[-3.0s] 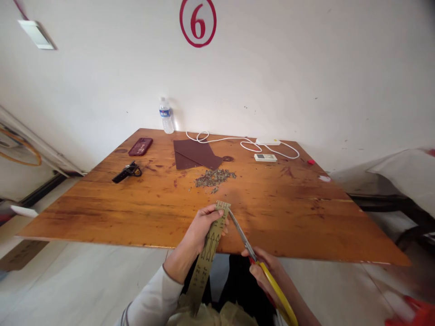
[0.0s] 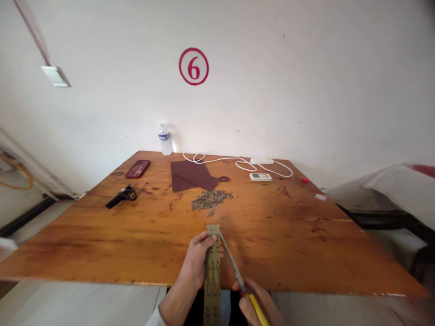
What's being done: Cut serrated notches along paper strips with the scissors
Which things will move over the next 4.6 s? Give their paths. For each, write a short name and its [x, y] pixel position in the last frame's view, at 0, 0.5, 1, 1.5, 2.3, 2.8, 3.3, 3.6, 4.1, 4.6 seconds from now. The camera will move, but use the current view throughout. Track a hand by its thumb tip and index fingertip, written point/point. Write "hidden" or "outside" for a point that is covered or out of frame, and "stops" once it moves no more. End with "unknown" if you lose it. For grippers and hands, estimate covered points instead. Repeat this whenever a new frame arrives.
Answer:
scissors with yellow and red handles: [244, 290] [253, 289] [256, 292] [257, 290] [260, 297] [250, 297] [251, 293] [251, 292] [254, 293] [256, 292]
maroon sandpaper strip with printed tan back: [213, 279] [210, 285] [207, 286] [207, 283] [207, 289] [213, 285] [213, 286] [212, 284] stops
right hand: [239, 297]/[231, 293] [244, 294]/[239, 291] [245, 298]/[242, 293] [244, 298]/[241, 291] [246, 303]/[247, 300] [240, 299]/[237, 302] [241, 299]/[239, 299] [243, 302]/[239, 297] [247, 299]/[240, 299] [247, 295]/[241, 297]

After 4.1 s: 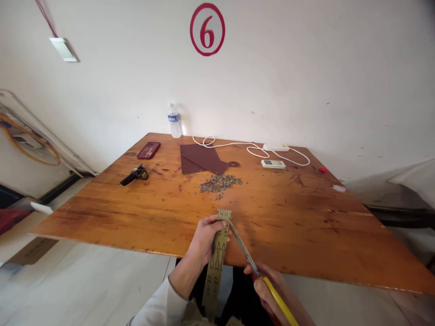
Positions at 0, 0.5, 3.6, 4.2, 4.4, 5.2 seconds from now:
scissors with yellow and red handles: [258, 273] [260, 273] [258, 250] [272, 254] [272, 255] [259, 258]
maroon sandpaper strip with printed tan back: [216, 264] [216, 263] [225, 274] [230, 306] [229, 309] [226, 315]
left hand: [231, 223]/[228, 224] [231, 224]/[229, 224] [236, 230]/[229, 228] [250, 259]/[244, 253] [249, 263]/[243, 257] [239, 268]/[234, 259]
right hand: [251, 278]/[244, 277] [252, 275]/[245, 275] [243, 248]/[243, 239] [250, 254]/[253, 238] [248, 258]/[253, 239] [239, 261]/[244, 250]

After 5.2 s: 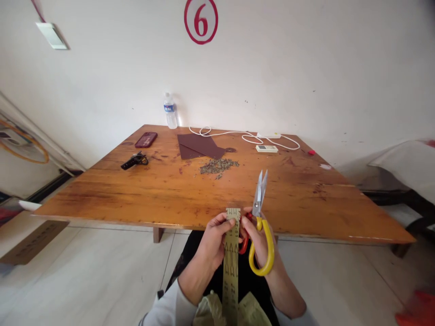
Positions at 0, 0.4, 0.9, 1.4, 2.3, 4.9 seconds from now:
scissors with yellow and red handles: [258, 216] [256, 240] [257, 245] [257, 244] [268, 239] hidden
maroon sandpaper strip with printed tan back: [231, 261] [229, 267] [230, 243] [231, 250] [240, 243] [214, 264]
left hand: [241, 222]/[236, 218] [239, 231]/[231, 228] [233, 242]/[232, 249] [235, 245]/[234, 254] [240, 255]/[237, 238] [226, 233]/[224, 236]
right hand: [241, 218]/[244, 213] [238, 238]/[243, 230] [240, 242]/[247, 230] [241, 241]/[246, 229] [251, 239]/[254, 229] unknown

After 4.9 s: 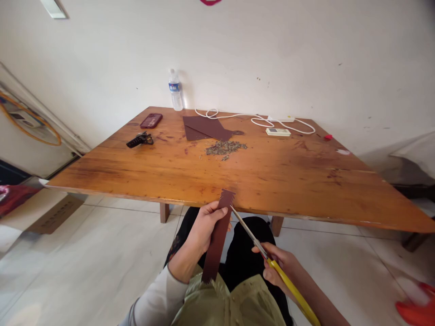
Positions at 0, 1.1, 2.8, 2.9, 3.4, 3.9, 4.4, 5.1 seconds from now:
scissors with yellow and red handles: hidden [268, 262] [254, 235] [254, 236] [258, 246] [263, 249] [266, 250] [267, 247]
maroon sandpaper strip with printed tan back: [217, 237] [220, 239] [228, 222] [228, 223] [229, 232] [223, 228] stops
left hand: [231, 209]/[228, 213] [236, 212]/[231, 215] [234, 189]/[228, 192] [235, 191]/[229, 194] [236, 197]/[230, 198] stops

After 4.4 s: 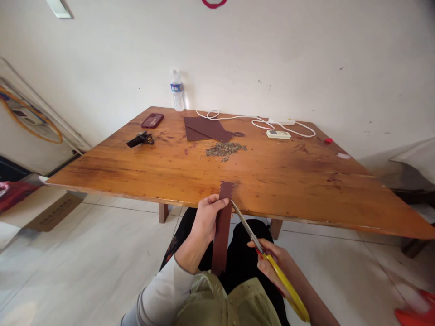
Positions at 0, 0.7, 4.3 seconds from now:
right hand: [252, 259]/[246, 248] [254, 253]/[250, 249] [258, 253]/[255, 249]

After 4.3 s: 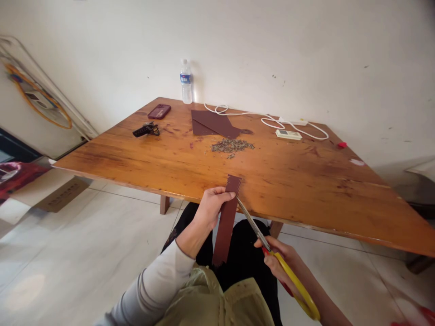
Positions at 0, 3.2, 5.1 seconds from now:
maroon sandpaper strip with printed tan back: [226, 221] [219, 202] [227, 194]
left hand: [240, 196]/[231, 196] [237, 200]/[244, 205] [233, 155]/[229, 166]

